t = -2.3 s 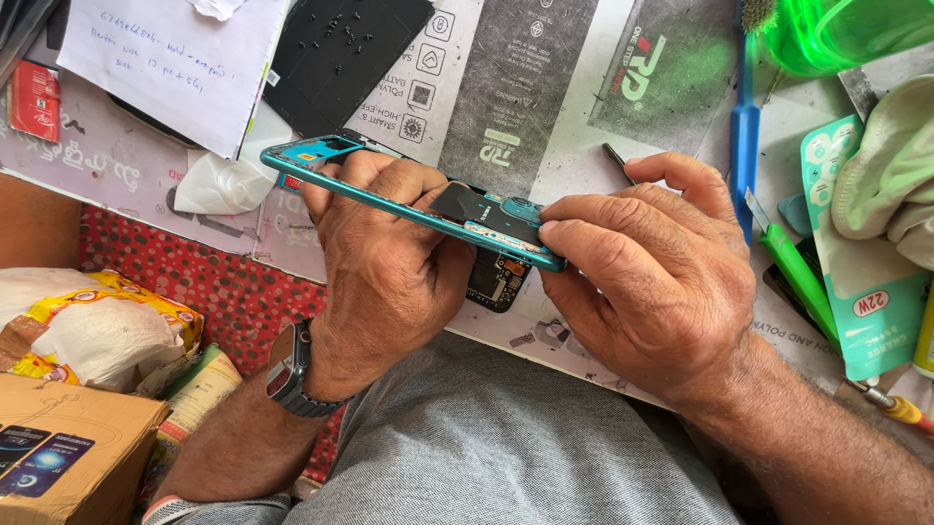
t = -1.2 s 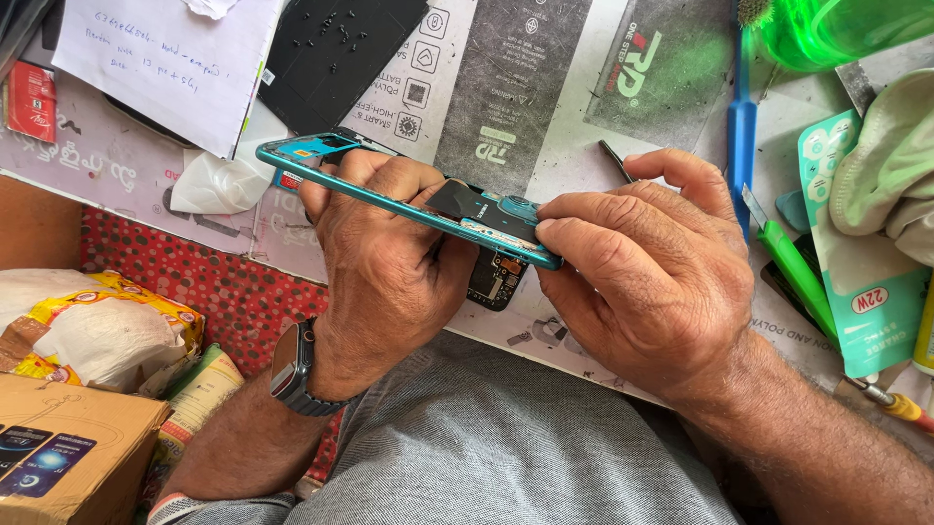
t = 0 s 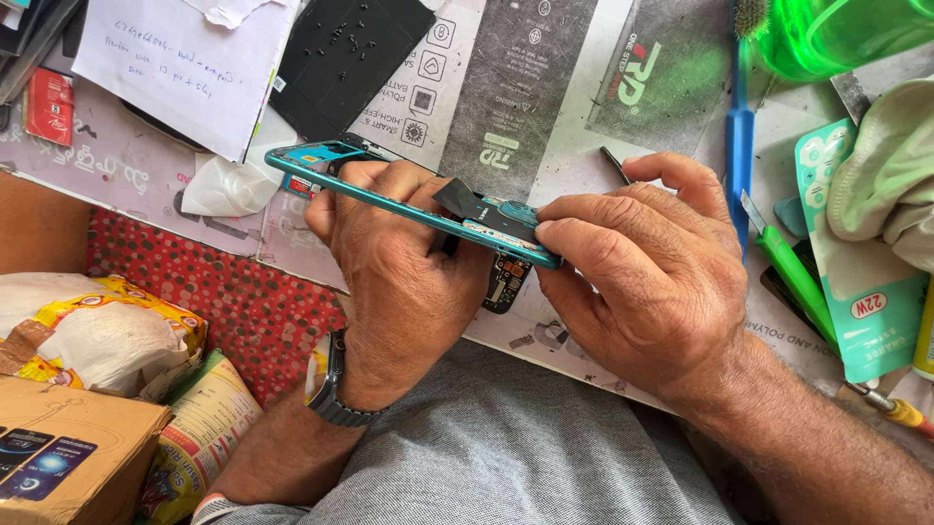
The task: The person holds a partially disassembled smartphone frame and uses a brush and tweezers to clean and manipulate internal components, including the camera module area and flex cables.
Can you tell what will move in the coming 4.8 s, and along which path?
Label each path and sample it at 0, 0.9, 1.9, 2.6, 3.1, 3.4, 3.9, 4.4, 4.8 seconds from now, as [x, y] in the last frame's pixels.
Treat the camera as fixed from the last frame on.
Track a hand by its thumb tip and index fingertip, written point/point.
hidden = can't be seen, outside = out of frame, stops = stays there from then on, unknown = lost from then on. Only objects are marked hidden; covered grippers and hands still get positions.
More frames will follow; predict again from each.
teal smartphone frame: [413, 204] [412, 204] [413, 201] [416, 200] [421, 195] [425, 175] [437, 171] [456, 161] [458, 164]
left hand: [498, 216]/[467, 222] [494, 210]/[471, 196] [490, 210]/[468, 206] [492, 211]/[466, 217] [488, 207]/[467, 216] [480, 212]/[478, 203] [476, 218]/[471, 210] [480, 218]/[472, 203] [481, 218]/[474, 203]
right hand: [540, 254]/[552, 237] [540, 252]/[551, 235] [542, 247]/[551, 235] [537, 250]/[554, 235] [526, 242]/[548, 222] [530, 239]/[546, 198] [536, 261]/[511, 257] [535, 257]/[507, 232] [537, 265]/[510, 230]

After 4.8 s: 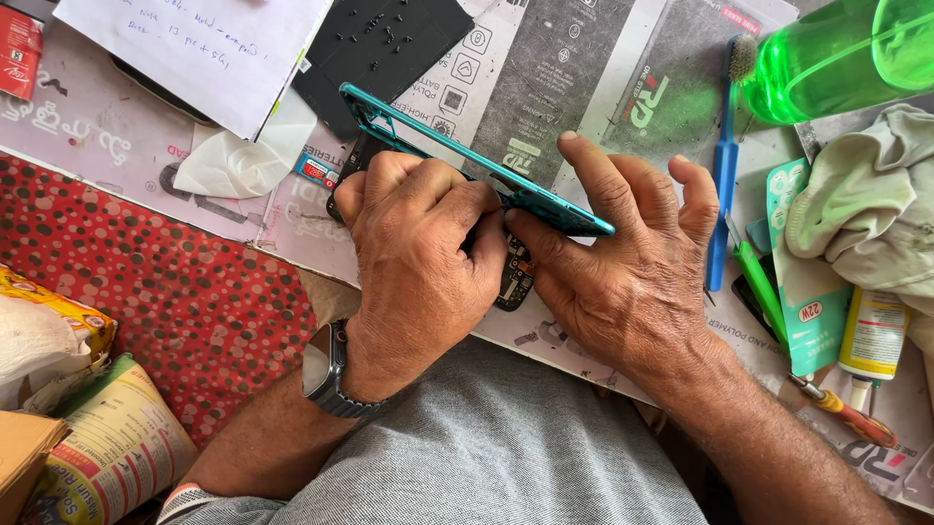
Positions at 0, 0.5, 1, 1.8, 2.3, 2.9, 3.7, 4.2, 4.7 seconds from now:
teal smartphone frame: [476, 160] [473, 164] [472, 170] [477, 168] [470, 175] [465, 182] [466, 183] [467, 183] [450, 176]
left hand: [497, 213]/[493, 197] [484, 222]/[494, 205] [489, 221]/[496, 200] [376, 163]/[297, 76] [390, 118]/[346, 57] [386, 114]/[337, 68] stops
right hand: [535, 261]/[516, 227] [532, 264]/[516, 227] [525, 264]/[513, 223] [527, 269]/[515, 221] [522, 277]/[515, 221] [510, 288]/[516, 223] [505, 291]/[517, 226] [515, 286]/[520, 228] [509, 302]/[539, 246]

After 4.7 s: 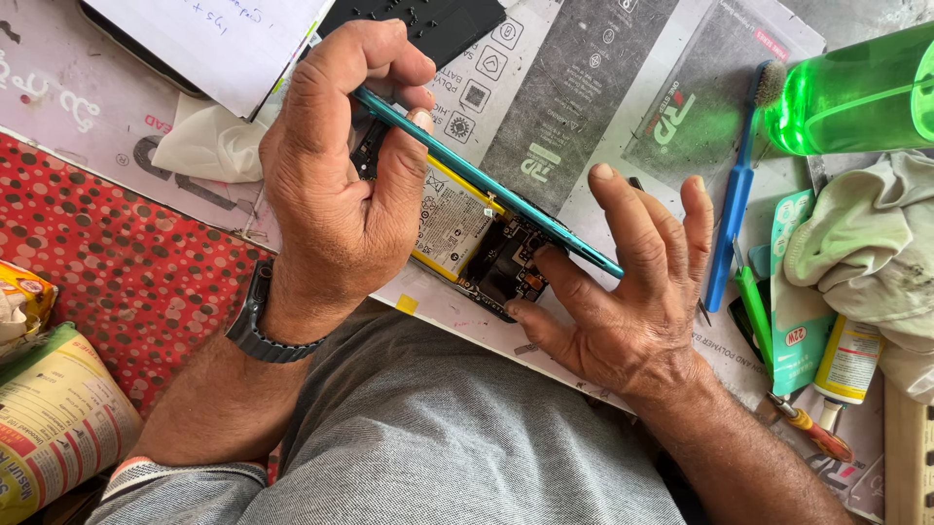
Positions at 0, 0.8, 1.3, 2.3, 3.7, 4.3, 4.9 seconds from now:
left hand: [422, 107]/[387, 48] [418, 106]/[391, 50] [414, 106]/[383, 50] [392, 254]/[359, 144] [425, 246]/[348, 120] [402, 163]/[414, 134] [415, 175]/[410, 139]
right hand: [507, 309]/[541, 256] [488, 331]/[519, 235] [489, 334]/[521, 238] [574, 236]/[598, 217] [602, 206]/[614, 195] [598, 272]/[621, 267] [518, 275]/[526, 191]

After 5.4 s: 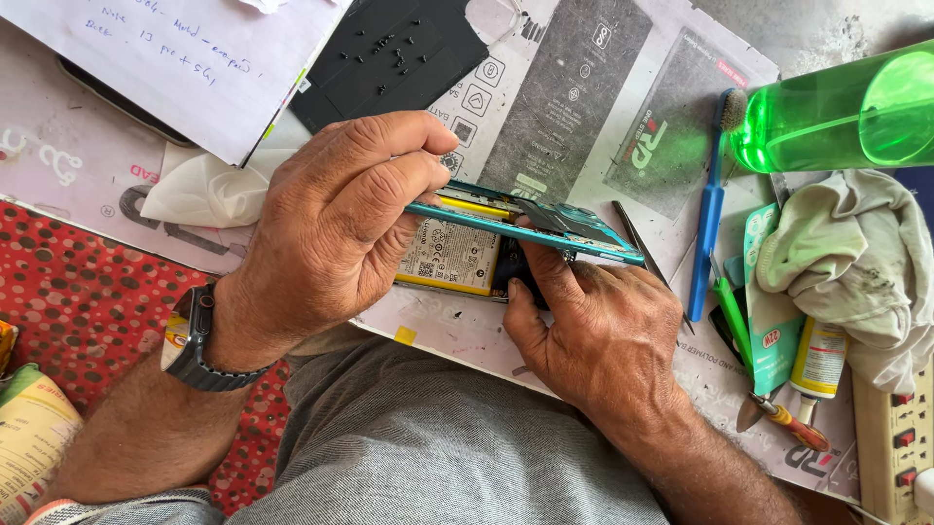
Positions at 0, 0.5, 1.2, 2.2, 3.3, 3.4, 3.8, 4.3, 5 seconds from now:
metal tweezers: [647, 257] [647, 257] [663, 234] [617, 377] [605, 321] [606, 321] [668, 334] [634, 312] [634, 312]
blue toothbrush: [712, 203] [712, 203] [712, 203] [712, 203] [712, 203] [712, 203] [712, 203] [720, 208] [684, 408]
left hand: [436, 204]/[438, 168] [444, 205]/[444, 161] [452, 190]/[450, 152] [438, 204]/[442, 163] [431, 209]/[441, 162] [434, 208]/[442, 163] [444, 195]/[449, 156] [442, 206]/[445, 171] [418, 212]/[431, 158]
right hand: [517, 286]/[527, 209] [528, 289]/[541, 239] [647, 258]/[668, 233] [580, 320]/[595, 301] [557, 279]/[580, 275] [561, 278]/[585, 273] [623, 366]/[677, 388] [703, 237]/[755, 175] [634, 353]/[679, 339]

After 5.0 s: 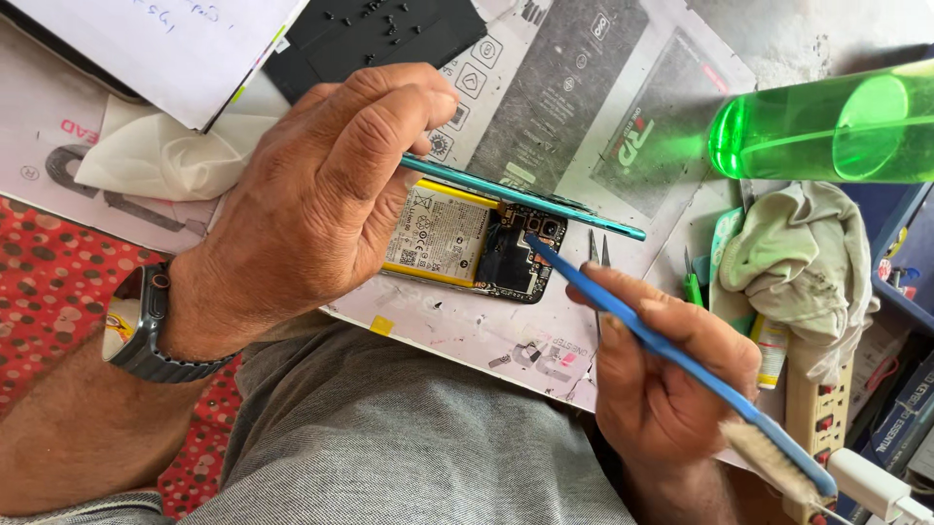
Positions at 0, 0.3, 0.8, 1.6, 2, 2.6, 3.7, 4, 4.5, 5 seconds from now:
teal smartphone frame: [514, 195] [503, 187] [497, 188] [482, 189] [480, 188] [477, 183] [480, 186] [483, 187] [482, 184] [498, 189]
blue toothbrush: [679, 359] [665, 310] [658, 286] [652, 275] [656, 274] [654, 265] [646, 273] [639, 274] [642, 275] [687, 332]
left hand: [406, 168]/[438, 100] [402, 161]/[420, 114] [407, 161]/[412, 123] [406, 165]/[415, 130] [406, 163]/[412, 126] [403, 157]/[407, 121] [401, 156]/[402, 127] stops
right hand: [612, 319]/[658, 304] [598, 276]/[647, 257] [589, 251]/[641, 233] [585, 244]/[633, 229] [587, 244]/[632, 232] [591, 239]/[636, 226] [581, 245]/[625, 230] [576, 244]/[618, 229] [581, 242]/[620, 233] [667, 333]/[728, 280]

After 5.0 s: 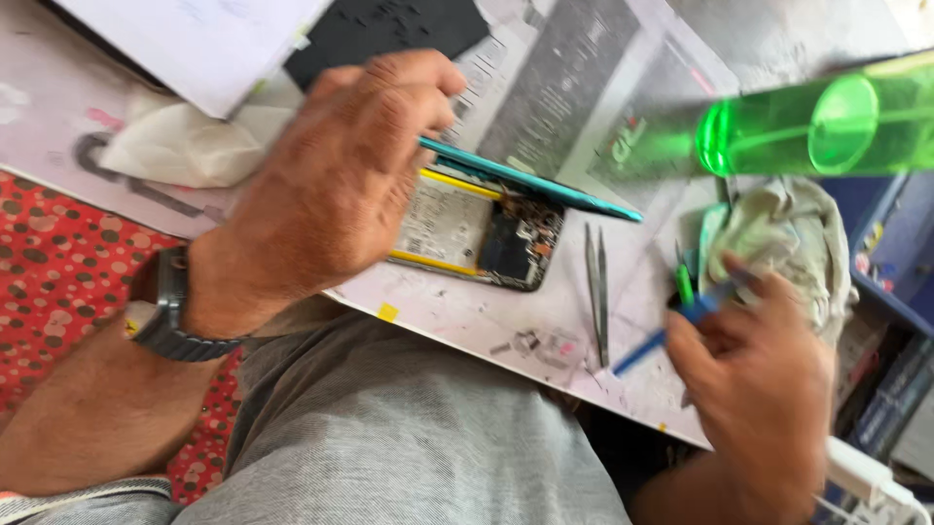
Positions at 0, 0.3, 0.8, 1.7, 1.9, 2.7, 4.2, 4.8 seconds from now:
teal smartphone frame: [514, 176] [513, 182] [512, 180] [510, 182] [507, 187] [472, 218] [464, 221] [466, 225]
blue toothbrush: [689, 316] [641, 269] stops
left hand: [424, 152]/[434, 118] [417, 155]/[437, 117] [419, 149]/[432, 115] [414, 153]/[432, 117] [410, 158]/[427, 131] [393, 233]/[407, 209] [408, 287]/[459, 184] [415, 284]/[461, 185]
right hand: [669, 321]/[726, 270] [648, 286]/[688, 254] [521, 269]/[511, 207] [521, 270]/[527, 237] [609, 255]/[657, 236] [566, 292]/[590, 257] [529, 294]/[560, 233] [526, 297]/[557, 226]

